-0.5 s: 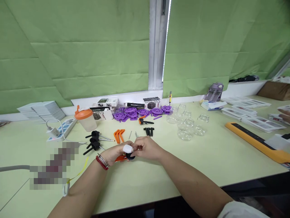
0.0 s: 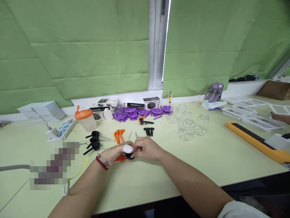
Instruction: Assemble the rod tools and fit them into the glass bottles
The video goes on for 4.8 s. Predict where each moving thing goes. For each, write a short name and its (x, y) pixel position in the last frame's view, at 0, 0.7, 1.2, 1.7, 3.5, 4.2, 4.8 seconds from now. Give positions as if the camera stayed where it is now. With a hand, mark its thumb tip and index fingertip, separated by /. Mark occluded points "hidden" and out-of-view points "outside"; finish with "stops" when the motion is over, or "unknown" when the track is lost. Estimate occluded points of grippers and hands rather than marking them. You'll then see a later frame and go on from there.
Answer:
black rod tool with orange lever: (130, 156) (130, 155) (130, 155) (130, 155) (129, 145) (126, 133) (123, 140)
right hand: (131, 158)/(132, 154) (133, 158)/(134, 153) (133, 160)/(136, 154) (133, 162)/(136, 154) (132, 149)/(132, 145) (134, 143)/(133, 140) (136, 142)/(132, 141)

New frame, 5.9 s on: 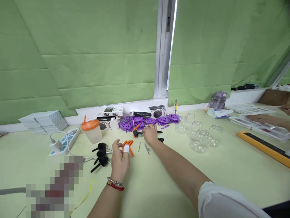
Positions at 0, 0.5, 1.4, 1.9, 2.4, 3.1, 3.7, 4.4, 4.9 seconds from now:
black rod tool with orange lever: (136, 133) (139, 131) (144, 129) stops
black pump head with metal rod: (103, 160) (103, 160) (103, 160) (102, 161) (101, 162) (120, 150) (130, 150) (141, 154) (145, 159)
orange lever handle: (130, 147) (130, 147) (130, 147) (130, 147) (130, 146) (149, 142) (157, 144) (154, 151) (152, 156)
left hand: (127, 145)/(120, 139) (128, 146)/(121, 139) (118, 147)/(113, 140) (109, 147)/(109, 143) (109, 157)/(107, 156) (130, 149)/(126, 145) (139, 150)/(133, 147) (151, 158)/(144, 150) (156, 162)/(148, 153)
right hand: (145, 134)/(143, 134) (148, 133)/(146, 133) (152, 132)/(149, 132) (137, 142)/(136, 144) (132, 155)/(133, 151) (151, 149)/(154, 153) (161, 151)/(162, 154) (159, 157)/(158, 160) (159, 161)/(157, 162)

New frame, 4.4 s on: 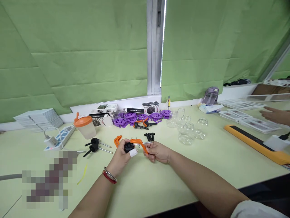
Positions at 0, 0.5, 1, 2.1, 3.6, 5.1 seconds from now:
black pump head with metal rod: (129, 147) (132, 151) (132, 152) (110, 143) (127, 152) (130, 152)
orange lever handle: (141, 144) (138, 148) (139, 149) (116, 137) (134, 149) (136, 149)
left hand: (137, 150)/(131, 143) (141, 154)/(135, 145) (129, 142)/(136, 144) (107, 136)/(113, 134) (126, 141)/(133, 145) (128, 140)/(132, 146)
right hand: (145, 149)/(145, 152) (144, 152)/(144, 154) (144, 153)/(144, 155) (126, 152)/(128, 154) (126, 134)/(126, 129) (129, 144)/(126, 145)

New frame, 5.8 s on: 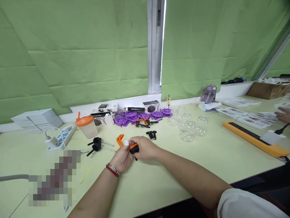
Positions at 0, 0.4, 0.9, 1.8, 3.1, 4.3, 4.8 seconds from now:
black pump head with metal rod: (134, 149) (135, 149) (137, 152) (137, 153) (125, 145) stops
orange lever handle: (135, 145) (133, 146) hidden hidden (125, 135) (128, 135) (129, 136)
small black plunger tube: (155, 134) (155, 134) (155, 134) (155, 134) (154, 130) (137, 148) (132, 150)
left hand: (131, 138)/(134, 141) (133, 140)/(134, 142) (135, 143)/(139, 150) (140, 145)/(141, 149) (126, 137)/(127, 139) stops
right hand: (136, 154)/(129, 147) (137, 154)/(131, 150) (138, 154)/(132, 154) (134, 152)/(139, 146) (155, 132)/(155, 133) (135, 145)/(136, 151) (132, 149)/(134, 155)

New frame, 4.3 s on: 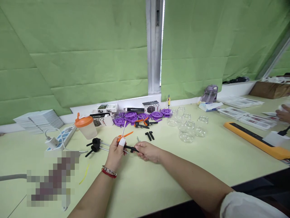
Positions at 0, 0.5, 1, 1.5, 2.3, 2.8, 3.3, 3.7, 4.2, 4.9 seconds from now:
black pump head with metal rod: (123, 146) (123, 147) (123, 147) (124, 145) (126, 145) (126, 145) (126, 146) (126, 145) (126, 139) (129, 137)
orange lever handle: (126, 136) (127, 137) (127, 137) (129, 137) (130, 137) (130, 137) (129, 137) (129, 136) (132, 134) (134, 136)
small black plunger tube: (135, 150) (130, 152) (130, 151) (134, 151) (136, 149) (136, 149) (135, 149) (135, 149) (141, 152) (140, 152)
left hand: (125, 138)/(125, 142) (124, 138)/(125, 142) (124, 138)/(125, 142) (131, 142)/(129, 141) (133, 149)/(132, 144) (132, 151)/(131, 143) (133, 150)/(130, 142) (131, 149)/(126, 138) (137, 149)/(127, 134) (142, 154)/(129, 132)

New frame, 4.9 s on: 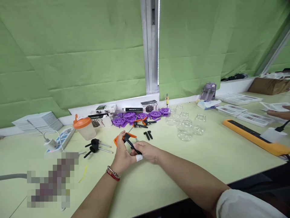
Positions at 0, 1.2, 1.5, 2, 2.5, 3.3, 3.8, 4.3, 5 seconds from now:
black pump head with metal rod: (126, 137) (127, 138) (127, 139) (120, 142) (126, 150) (131, 159) (132, 162) stops
orange lever handle: (131, 136) (131, 139) (130, 142) (126, 151) (125, 162) (126, 170) (126, 174) stops
left hand: (140, 154)/(127, 132) (141, 155)/(127, 131) (140, 156)/(126, 132) (117, 150)/(118, 131) (120, 142)/(128, 139) (127, 147)/(135, 148) (127, 150)/(136, 150) (128, 150)/(137, 151) (129, 150)/(138, 151)
right hand: (132, 144)/(133, 151) (132, 143)/(132, 153) (131, 143)/(129, 154) (148, 126)/(145, 130) (140, 144)/(139, 145) (141, 145)/(142, 145) (143, 144)/(142, 144) (146, 137)/(144, 138) (144, 145)/(144, 145)

